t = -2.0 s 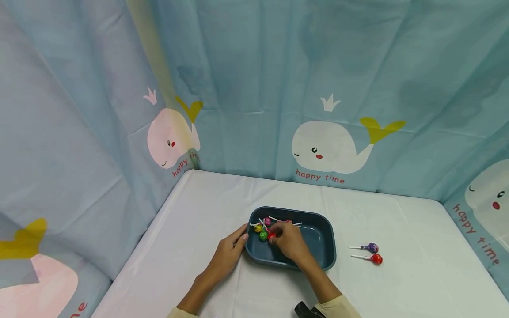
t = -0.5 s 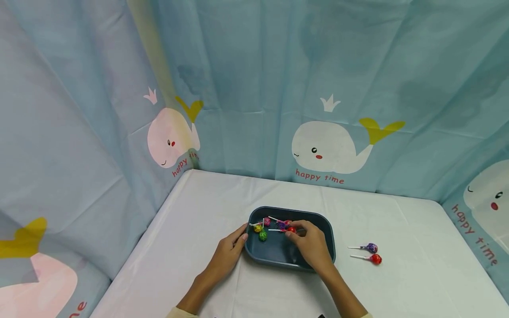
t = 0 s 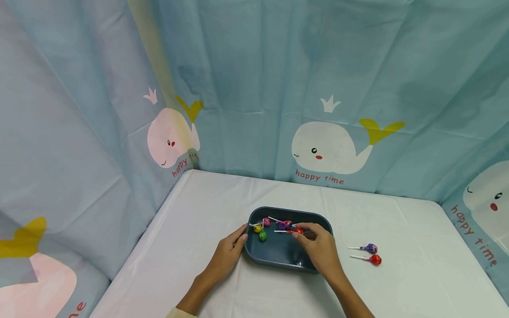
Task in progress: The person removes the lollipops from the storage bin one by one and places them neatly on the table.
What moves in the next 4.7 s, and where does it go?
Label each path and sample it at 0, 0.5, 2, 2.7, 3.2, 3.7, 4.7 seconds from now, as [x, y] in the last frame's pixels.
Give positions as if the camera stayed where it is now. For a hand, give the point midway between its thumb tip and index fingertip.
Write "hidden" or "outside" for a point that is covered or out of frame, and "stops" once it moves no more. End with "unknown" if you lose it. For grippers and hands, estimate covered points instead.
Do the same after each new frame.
red lollipop: [297, 231] [305, 234] [336, 245] [358, 255] [370, 264] [375, 270] [381, 271]
right hand: [290, 232] [299, 234] [330, 244] [353, 254] [366, 265] [371, 272] [376, 270]

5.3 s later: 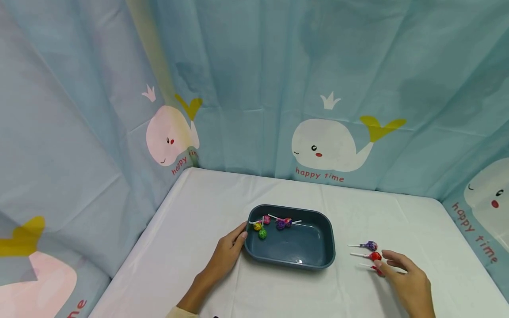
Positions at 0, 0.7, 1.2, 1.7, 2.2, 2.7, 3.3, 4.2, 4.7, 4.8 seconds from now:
right hand: [377, 257] [358, 245] [344, 241] [323, 235] [305, 232] [289, 230] [279, 227] [268, 228] [262, 229] [261, 230]

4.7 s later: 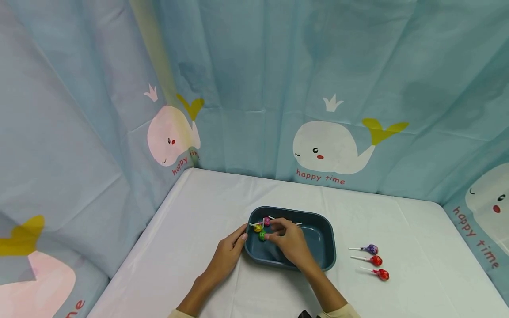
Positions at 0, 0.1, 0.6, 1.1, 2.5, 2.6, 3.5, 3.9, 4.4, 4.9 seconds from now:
green lollipop: [262, 235] [262, 235] [262, 235] [263, 234] [270, 231] [272, 231] [285, 233] [294, 234] [304, 239] [317, 242]
right hand: [262, 231] [261, 232] [257, 235] [257, 237] [262, 234] [264, 234] [280, 233] [288, 235] [300, 239] [313, 241]

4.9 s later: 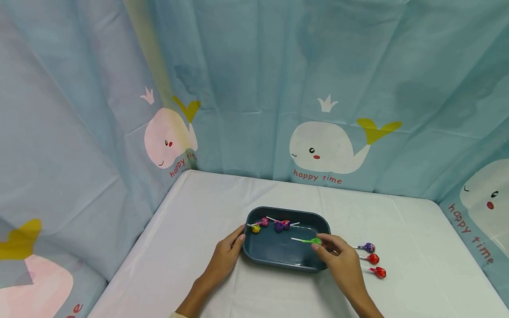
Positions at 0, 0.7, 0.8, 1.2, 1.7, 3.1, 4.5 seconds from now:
green lollipop: [314, 241] [333, 246] [337, 247] [351, 252] [367, 261] [383, 280] [379, 281]
right hand: [311, 240] [330, 244] [333, 244] [349, 250] [361, 259] [379, 284] [381, 280]

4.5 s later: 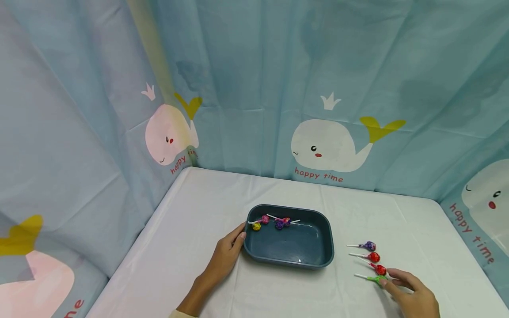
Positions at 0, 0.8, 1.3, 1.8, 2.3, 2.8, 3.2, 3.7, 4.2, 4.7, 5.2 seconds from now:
right hand: [382, 279] [368, 260] [351, 252] [339, 246] [329, 239] [316, 235] [305, 232] [292, 230] [283, 228] [276, 227] [272, 228]

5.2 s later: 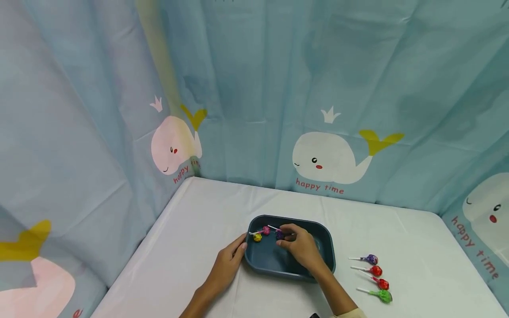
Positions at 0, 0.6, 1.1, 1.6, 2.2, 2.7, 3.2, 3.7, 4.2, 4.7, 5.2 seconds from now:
purple lollipop: [280, 236] [282, 240] [282, 245] [284, 239] [297, 236] [305, 236] [314, 238] [326, 239] [337, 242] [349, 245] [366, 253]
right hand: [274, 237] [275, 241] [275, 248] [276, 241] [289, 234] [298, 236] [308, 236] [321, 237] [331, 240] [344, 244] [363, 252]

